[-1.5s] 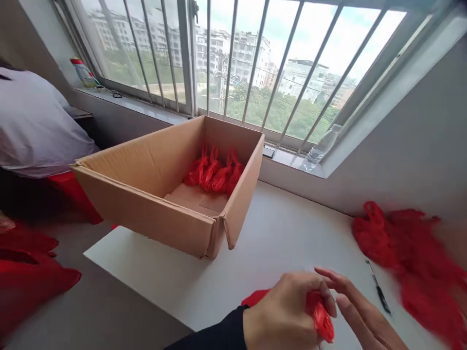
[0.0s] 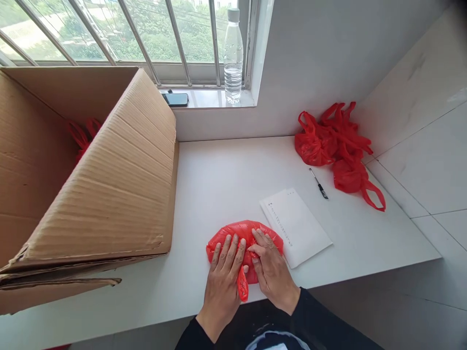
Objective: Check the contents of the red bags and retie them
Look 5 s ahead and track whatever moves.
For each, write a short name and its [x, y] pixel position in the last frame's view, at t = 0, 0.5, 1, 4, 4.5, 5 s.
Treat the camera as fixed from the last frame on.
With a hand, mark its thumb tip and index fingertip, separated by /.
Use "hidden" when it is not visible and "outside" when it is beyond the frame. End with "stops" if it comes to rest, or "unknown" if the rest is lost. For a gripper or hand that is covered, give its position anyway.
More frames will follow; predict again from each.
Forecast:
red plastic bag with contents: [315, 145] [315, 145] [315, 145] [315, 145] [315, 145] [308, 155]

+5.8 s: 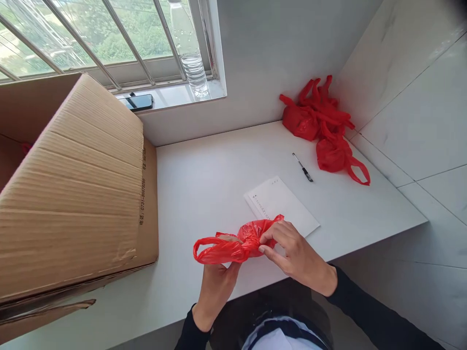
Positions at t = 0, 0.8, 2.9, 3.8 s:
red plastic bag with contents: [250, 240] [251, 242] [259, 240] [254, 255]
left hand: [244, 252]/[244, 245] [239, 254]/[240, 259] [240, 268]/[234, 244] [231, 269]/[230, 269]
right hand: [263, 247]/[264, 246] [267, 250]/[268, 253] [298, 267]/[299, 257] [282, 270]/[271, 280]

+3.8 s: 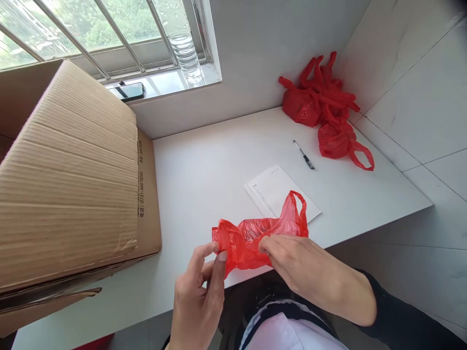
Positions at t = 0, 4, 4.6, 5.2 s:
red plastic bag with contents: [254, 242] [244, 249] [244, 247] [252, 239]
left hand: [230, 256]/[229, 256] [198, 243]/[203, 244] [200, 241]/[209, 242] [233, 278]/[208, 239]
right hand: [281, 256]/[270, 266] [258, 232]/[260, 230] [262, 232]/[247, 234] unknown

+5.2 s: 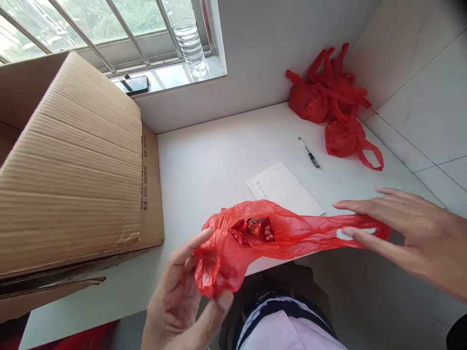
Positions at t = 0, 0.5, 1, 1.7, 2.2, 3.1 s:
red plastic bag with contents: [252, 236] [285, 256] [272, 247] [249, 235] stops
left hand: [232, 274]/[208, 234] [250, 221]/[261, 248] [243, 202]/[257, 209] [228, 195]/[245, 214] [226, 215]/[235, 212] [246, 249]/[235, 218]

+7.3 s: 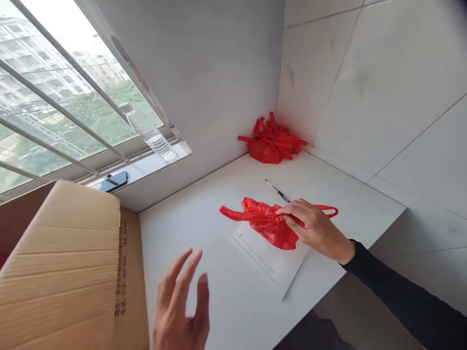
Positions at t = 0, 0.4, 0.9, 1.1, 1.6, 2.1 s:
red plastic bag with contents: [274, 225] [266, 268] [255, 275] [249, 273] [243, 275] [250, 279]
left hand: [212, 273]/[211, 247] [238, 274]/[242, 284] [236, 281]/[237, 280] [223, 285]/[226, 286] [218, 292]/[205, 268] [201, 344]/[208, 339]
right hand: [286, 216]/[277, 216] [279, 253]/[269, 254] [272, 259]/[270, 259] [277, 255]/[277, 255] [277, 254]/[278, 254] [288, 286]/[282, 275]

